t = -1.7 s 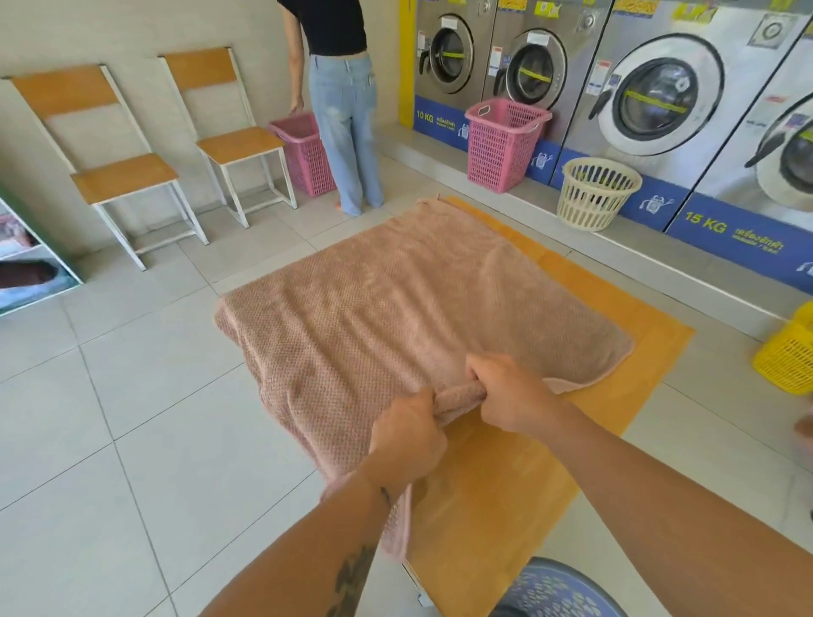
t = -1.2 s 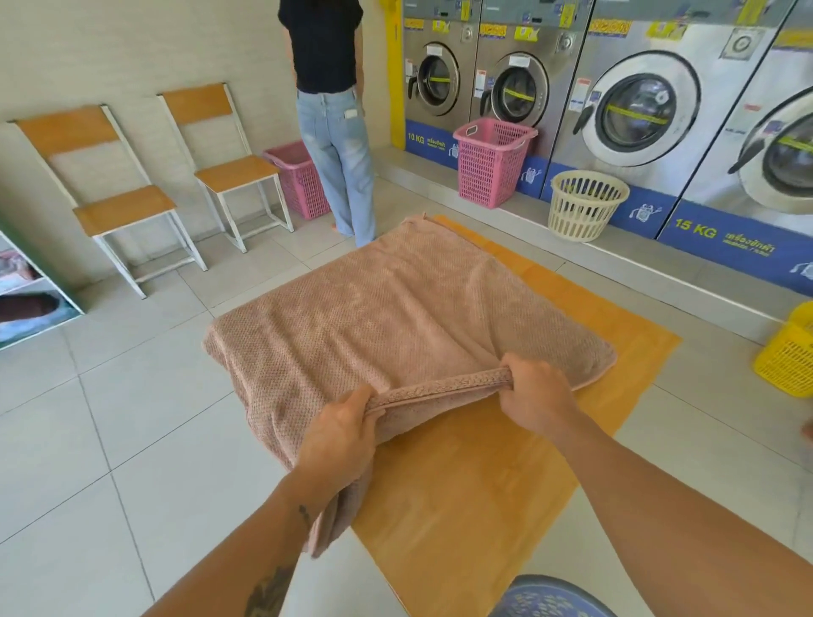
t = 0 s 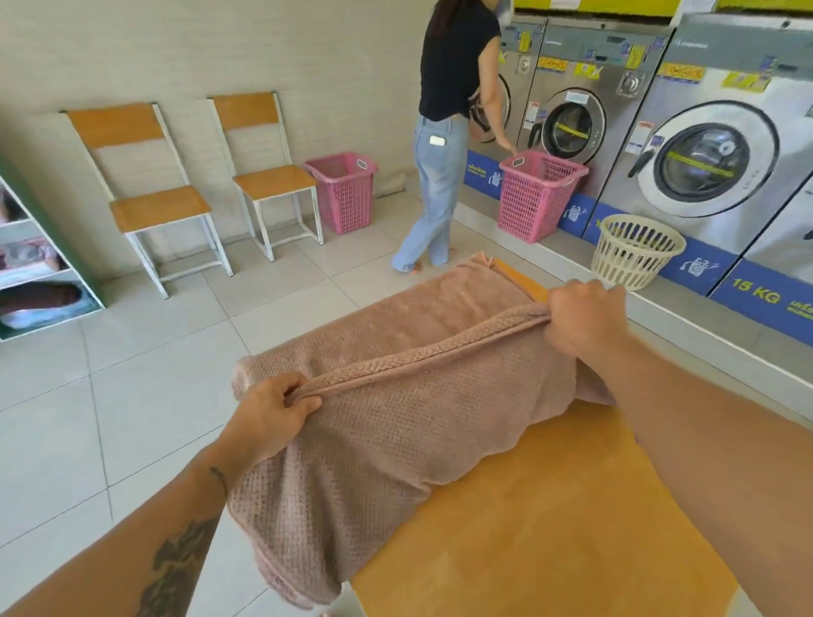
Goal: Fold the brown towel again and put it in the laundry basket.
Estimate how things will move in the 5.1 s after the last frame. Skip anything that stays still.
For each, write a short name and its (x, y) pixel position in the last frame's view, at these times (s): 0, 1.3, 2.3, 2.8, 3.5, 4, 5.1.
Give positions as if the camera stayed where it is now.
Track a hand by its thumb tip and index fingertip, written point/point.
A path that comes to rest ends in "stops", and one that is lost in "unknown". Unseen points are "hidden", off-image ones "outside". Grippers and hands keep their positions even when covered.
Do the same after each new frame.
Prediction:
brown towel: (400, 401) (368, 355) (429, 390) (479, 452) (438, 458) (404, 440) (388, 412)
left hand: (319, 395)/(316, 403) (352, 345)/(359, 328) (420, 411)/(414, 382) (435, 442)/(434, 410) (355, 422)/(352, 418) (318, 429)/(310, 439) (256, 422)/(267, 403)
right hand: (555, 323)/(558, 313) (470, 283)/(473, 275) (513, 400)/(523, 377) (568, 487)/(569, 445) (420, 416)/(414, 392) (394, 415)/(373, 396) (359, 370)/(363, 346)

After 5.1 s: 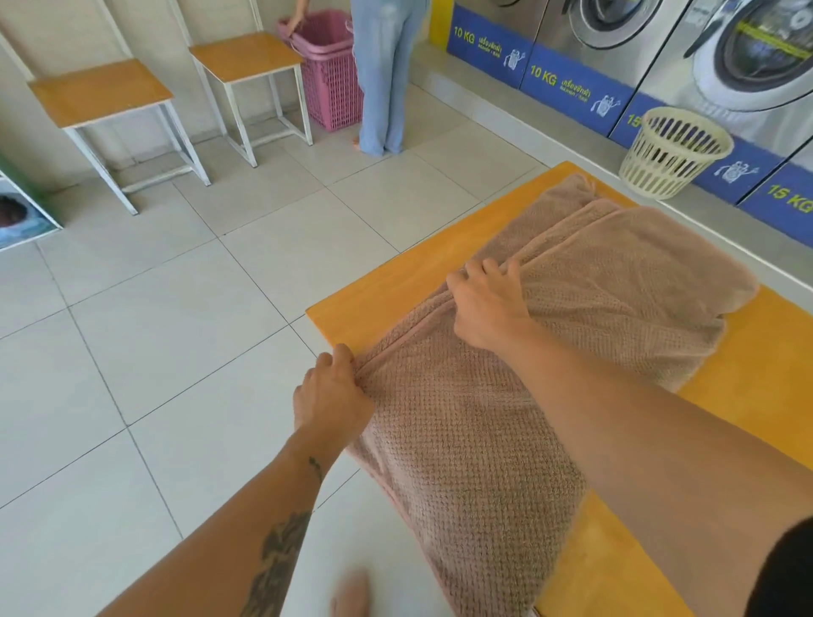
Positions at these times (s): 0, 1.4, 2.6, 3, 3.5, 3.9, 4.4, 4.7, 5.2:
brown towel: (508, 369) (605, 288) (550, 318) (507, 362) (504, 362) (518, 364) (548, 366) (583, 362) (563, 298)
left hand: (346, 388)/(351, 362) (573, 245)/(562, 247) (472, 280)/(483, 258) (357, 436)/(399, 395) (348, 482)/(435, 466) (365, 552)/(434, 476) (433, 474)/(464, 422) (489, 375)/(481, 403) (510, 274)/(492, 292)
right hand: (457, 316)/(457, 284) (621, 222)/(616, 212) (566, 274)/(559, 252) (516, 478)/(518, 423) outside/(496, 518) (500, 582)/(496, 510) (594, 492)/(558, 419) (487, 559)/(545, 390) (492, 403)/(556, 300)

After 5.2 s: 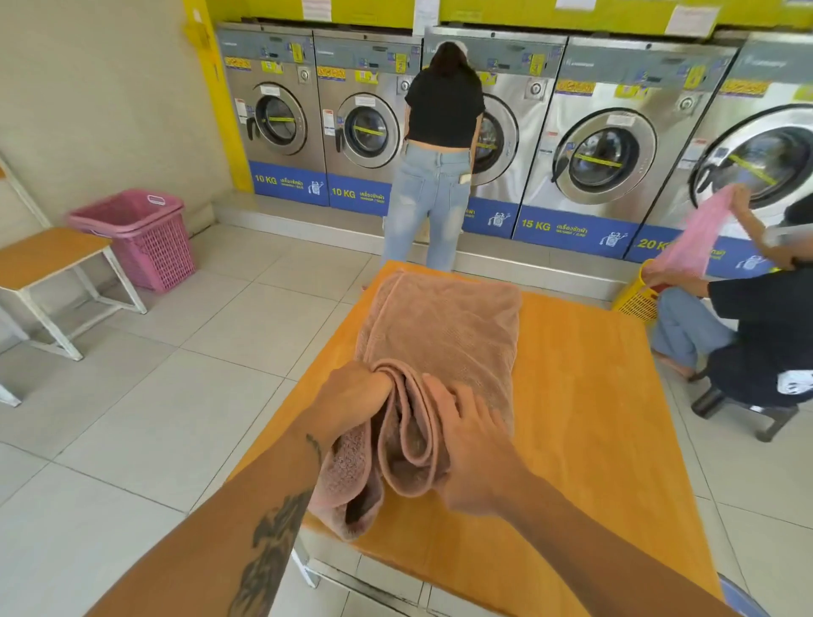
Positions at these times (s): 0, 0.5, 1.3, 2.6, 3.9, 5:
brown towel: (426, 375) (413, 363) (438, 347) (430, 351) (441, 323) (432, 378)
left hand: (384, 375)/(379, 392) (335, 390)/(344, 385) (404, 296)/(399, 286) (358, 414)/(385, 365) (405, 279)/(406, 272) (419, 371)/(399, 336)
right hand: (416, 477)/(422, 380) (492, 339)/(488, 340) (511, 333)/(517, 326) (475, 456)/(474, 395) (497, 283)/(496, 276) (456, 406)/(492, 383)

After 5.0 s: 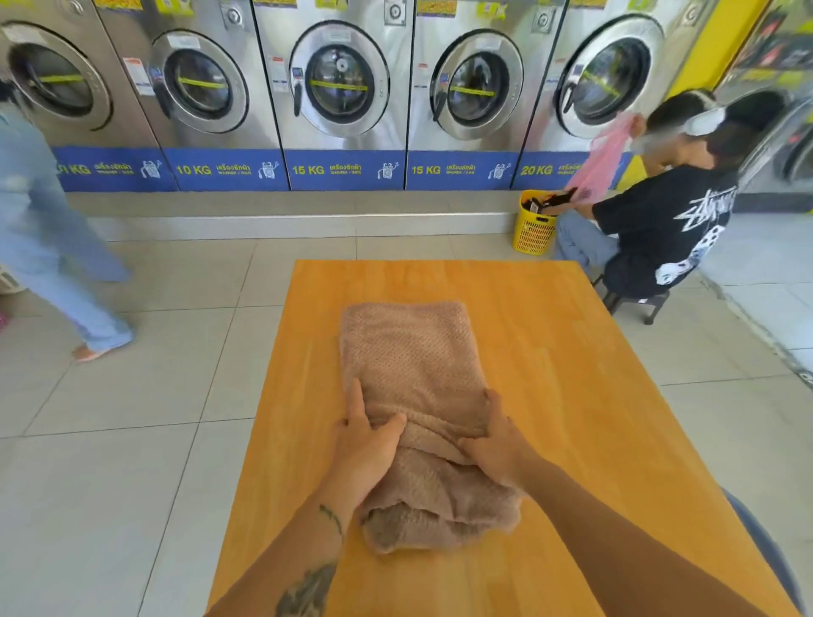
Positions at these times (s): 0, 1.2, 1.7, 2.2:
brown towel: (419, 420) outside (795, 587) (689, 571)
left hand: (404, 422)/(359, 377) outside (765, 537)/(726, 499) (667, 543)/(644, 524)
right hand: (459, 446)/(483, 396) outside outside/(806, 535) (716, 576)/(705, 561)

